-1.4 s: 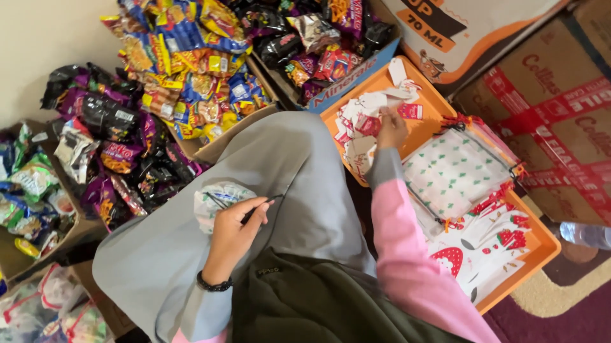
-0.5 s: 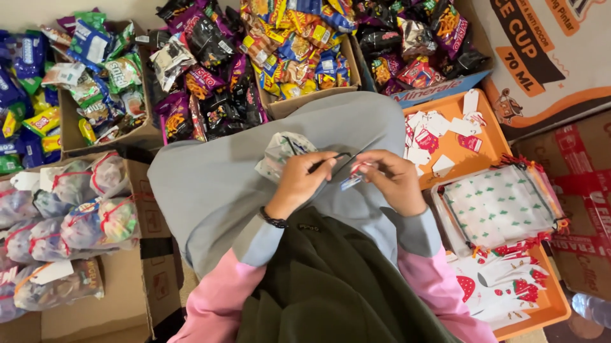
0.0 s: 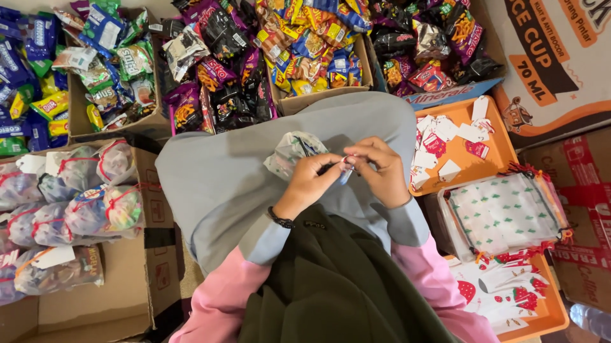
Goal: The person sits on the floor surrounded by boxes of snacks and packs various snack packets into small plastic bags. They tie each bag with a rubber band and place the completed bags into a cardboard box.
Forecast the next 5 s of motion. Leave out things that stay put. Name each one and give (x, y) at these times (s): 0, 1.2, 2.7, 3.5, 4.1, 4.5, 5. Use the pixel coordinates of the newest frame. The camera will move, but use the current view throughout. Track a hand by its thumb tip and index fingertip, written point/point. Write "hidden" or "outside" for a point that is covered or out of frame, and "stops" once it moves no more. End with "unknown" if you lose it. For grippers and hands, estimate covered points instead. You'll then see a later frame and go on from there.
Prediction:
filled cactus-print drawstring bag: (294, 154) (315, 167) (328, 195) (328, 195) (308, 174) (320, 171) (331, 168)
paper gift tag: (346, 172) (346, 148) hidden hidden (327, 159) (338, 150) (343, 154)
left hand: (343, 165)/(349, 161) (274, 138)/(271, 128) (324, 176)/(335, 170) (319, 169)/(331, 170) (280, 146)/(278, 126) (270, 138)/(274, 131) (331, 195)/(314, 155)
right hand: (349, 158)/(345, 149) (401, 137)/(394, 137) (369, 156)/(365, 149) (332, 185)/(324, 183) (373, 152)/(365, 149) (408, 123)/(399, 121) (414, 124)/(407, 122)

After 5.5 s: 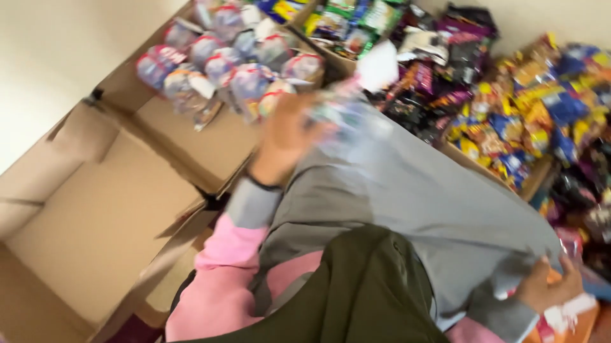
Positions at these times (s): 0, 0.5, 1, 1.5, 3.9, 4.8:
filled cactus-print drawstring bag: (342, 122) (216, 120) (217, 104) (218, 110) stops
paper gift tag: (377, 67) (275, 82) (210, 91) (221, 88) stops
black and purple snack packet: hidden hidden hidden hidden outside (445, 44)
left hand: (335, 124)/(328, 102) (205, 112)/(192, 100) (211, 99)/(182, 84) (365, 57)/(363, 59) outside (385, 116)/(382, 108)
right hand: (548, 257)/(564, 255) (549, 264)/(562, 268) (549, 258)/(564, 262) (534, 247)/(551, 247) (525, 230)/(527, 230) (505, 234)/(516, 231)

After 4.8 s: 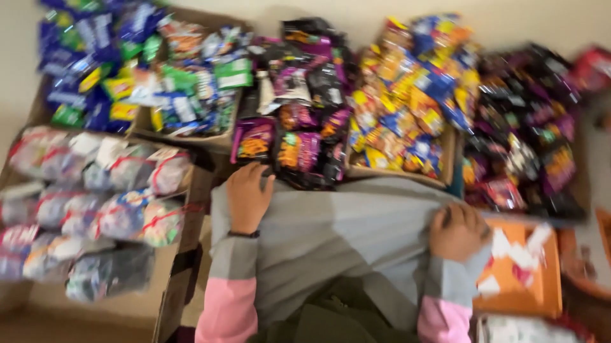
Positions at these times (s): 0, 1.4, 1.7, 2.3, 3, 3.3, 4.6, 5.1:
cactus-print drawstring bag: hidden hidden hidden hidden outside outside (595, 329) (509, 250)
left hand: (274, 176)/(266, 169) (151, 114)/(152, 115) (153, 113)/(151, 106) (169, 129)/(150, 113) (277, 189)/(271, 178) (270, 188)/(266, 180) (354, 230)/(357, 223) (473, 264)/(479, 260)
right hand: (443, 213)/(450, 206) (456, 201)/(456, 195) (457, 199)/(458, 199) (453, 202)/(455, 203) (480, 228)/(475, 220) (510, 269)/(514, 263) (580, 329)/(581, 340) (485, 275)/(499, 273)

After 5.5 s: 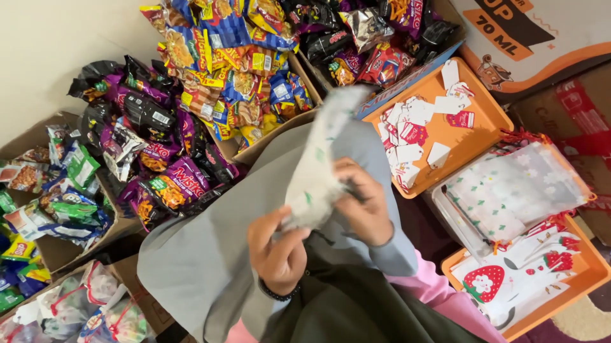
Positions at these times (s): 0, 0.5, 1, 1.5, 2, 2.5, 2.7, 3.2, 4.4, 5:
cactus-print drawstring bag: (320, 167) (321, 146) (268, 129) (267, 103) (317, 102) (332, 113) (312, 114) (293, 127) (199, 187) (190, 194)
red Superman snack packet: (384, 66) (384, 66) (396, 55) (394, 43) (380, 137) (368, 166) (365, 150) (342, 147) (188, 190) (181, 197)
yellow Migelas snack packet: hidden hidden hidden hidden hidden hidden hidden (238, 117) (238, 117) (268, 109)
left hand: (280, 223)/(310, 232) (283, 173)/(296, 159) (256, 163)/(255, 139) (269, 122)/(249, 95) (313, 138)/(306, 115) (319, 162)/(326, 119) (318, 165)/(326, 124) (301, 178)/(308, 147) (183, 212)/(157, 175) (173, 219)/(152, 185)
right hand: (331, 196)/(333, 184) (353, 174)/(351, 130) (363, 61)/(385, 22) (396, 62)/(400, 55) (391, 156)/(393, 167) (369, 162)/(369, 144) (369, 147)/(372, 137) (334, 156)/(354, 126) (289, 104)/(286, 106) (286, 105)/(291, 106)

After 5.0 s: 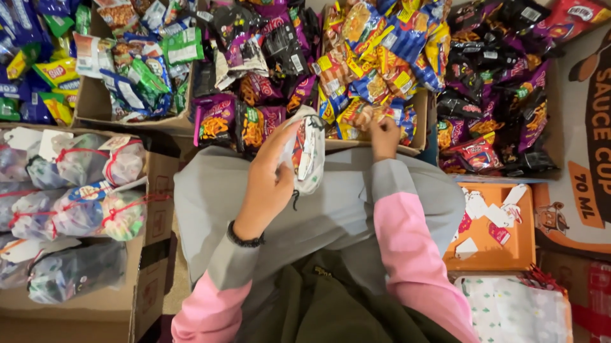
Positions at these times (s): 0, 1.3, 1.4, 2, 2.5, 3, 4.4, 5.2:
cactus-print drawstring bag: (305, 151) (355, 196) (357, 190) (361, 194) (360, 202) (338, 198) (277, 202) (243, 211)
yellow Migelas snack packet: (363, 116) (357, 205) (349, 199) (352, 201) (337, 200) (311, 199) (269, 202) (227, 216)
left hand: (283, 162)/(300, 124) (364, 227)/(360, 190) (345, 193)/(320, 155) (346, 198)/(316, 146) (347, 231)/(295, 156) (337, 221)/(272, 154) (247, 223)/(257, 192) (223, 234)/(224, 194)
right hand: (374, 123)/(378, 127) (380, 207)/(386, 200) (373, 202)/(380, 194) (387, 207)/(394, 191) (375, 214)/(382, 196) (355, 210)/(365, 191) (299, 213)/(297, 215) (295, 157)/(296, 141)

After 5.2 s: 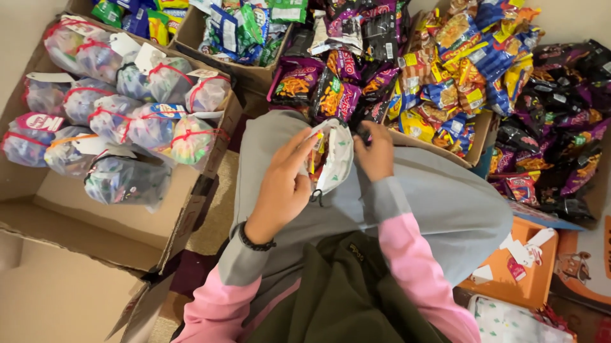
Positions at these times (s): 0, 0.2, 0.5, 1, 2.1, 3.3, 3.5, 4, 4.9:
cactus-print drawstring bag: (327, 157) (337, 154) (347, 157) (363, 90) (357, 108) (310, 149) (313, 156) (296, 154) (290, 134)
yellow Migelas snack packet: (316, 155) (322, 158) (346, 150) (364, 80) hidden hidden hidden hidden hidden
blue Pilus snack packet: (224, 31) (224, 31) (224, 31) (220, 14) (334, 109) (305, 152) (308, 153) (294, 151) (287, 137)
left hand: (300, 175)/(318, 136) (308, 168)/(332, 131) (327, 141)/(363, 126) (240, 30)/(230, 19) (329, 115)/(320, 76) (298, 157)/(303, 148) (291, 156)/(299, 155) (292, 155)/(291, 132) (173, 22)/(156, 17)
right hand: (356, 137)/(363, 122) (374, 133)/(376, 107) (358, 139)/(360, 114) (394, 87)/(394, 79) (368, 116)/(371, 123) (336, 147)/(339, 157) (334, 159)/(340, 166) (328, 151)/(330, 158) (325, 123)/(331, 134)

